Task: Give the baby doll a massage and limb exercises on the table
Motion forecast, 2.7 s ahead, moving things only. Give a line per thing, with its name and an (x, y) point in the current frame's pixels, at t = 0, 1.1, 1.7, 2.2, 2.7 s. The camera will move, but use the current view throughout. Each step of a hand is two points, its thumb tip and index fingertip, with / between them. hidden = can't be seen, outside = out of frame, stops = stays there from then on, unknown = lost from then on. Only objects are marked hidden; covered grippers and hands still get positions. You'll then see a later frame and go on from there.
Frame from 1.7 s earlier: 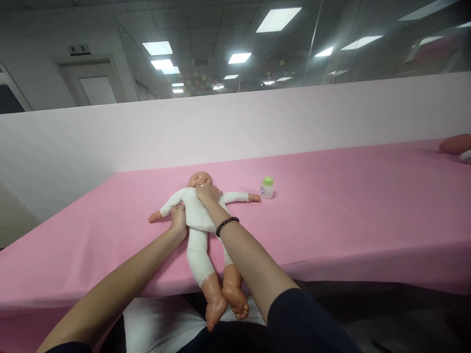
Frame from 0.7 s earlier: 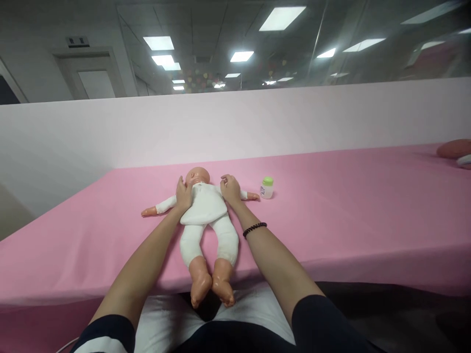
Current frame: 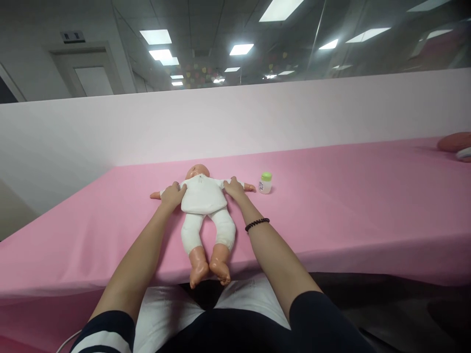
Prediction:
left hand: (185, 185)/(180, 187) (196, 187)/(198, 184) (194, 188)/(196, 187) (198, 190)/(202, 189) (200, 190)/(201, 193)
right hand: (226, 181)/(231, 180) (205, 186)/(205, 184) (206, 184)/(206, 187) (202, 188)/(201, 191) (206, 192)/(203, 193)

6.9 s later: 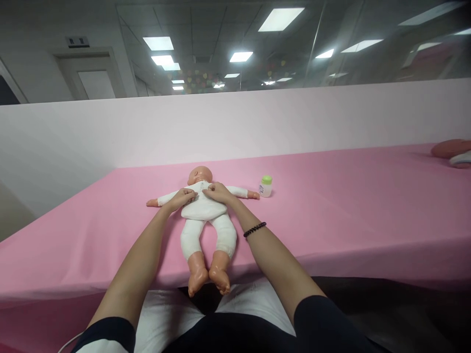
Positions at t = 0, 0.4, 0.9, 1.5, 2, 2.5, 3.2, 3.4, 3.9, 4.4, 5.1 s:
left hand: (198, 195)/(189, 199) (195, 195)/(185, 201) (195, 195)/(186, 200) (195, 193)/(187, 199) (195, 192)/(186, 199) (196, 192)/(186, 198) (196, 193)/(195, 192) (204, 205)/(203, 204) (206, 199)/(203, 203) (204, 199)/(204, 197) (198, 189)/(197, 188)
right hand: (203, 191)/(214, 194) (205, 191)/(214, 194) (206, 191)/(215, 194) (208, 189)/(216, 192) (207, 189)/(216, 192) (207, 189)/(216, 192) (208, 191)/(214, 193) (211, 202)/(211, 202) (210, 201)/(210, 200) (207, 195)/(206, 193) (205, 190)/(206, 187)

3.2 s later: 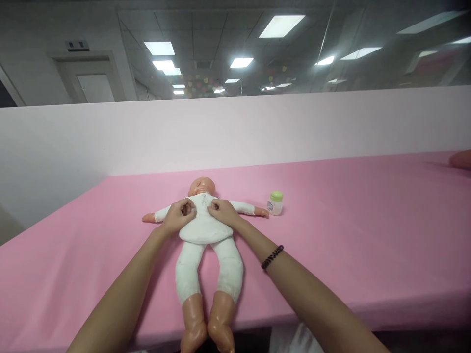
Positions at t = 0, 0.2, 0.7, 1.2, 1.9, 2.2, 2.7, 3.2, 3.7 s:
left hand: (195, 212)/(194, 211) (205, 230)/(204, 228) (207, 221)/(204, 225) (204, 221)/(205, 217) (198, 206)/(196, 205) (197, 205)/(198, 205) (196, 206)/(196, 206) (196, 210)/(197, 210) (201, 213)/(202, 217)
right hand: (209, 209)/(217, 212) (213, 225)/(213, 225) (212, 223)/(212, 222) (208, 214)/(208, 212) (205, 206)/(207, 202) (206, 203)/(206, 203) (209, 202)/(207, 204) (209, 206)/(205, 204) (207, 210)/(203, 215)

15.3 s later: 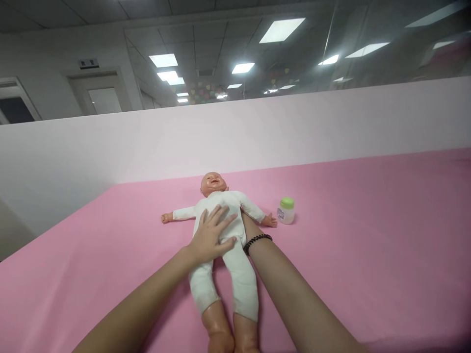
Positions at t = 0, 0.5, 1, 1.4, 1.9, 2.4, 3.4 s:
left hand: (235, 238)/(237, 216) (236, 241)/(235, 218) (237, 239)/(235, 220) (238, 239)/(236, 221) (231, 225)/(231, 213) unknown

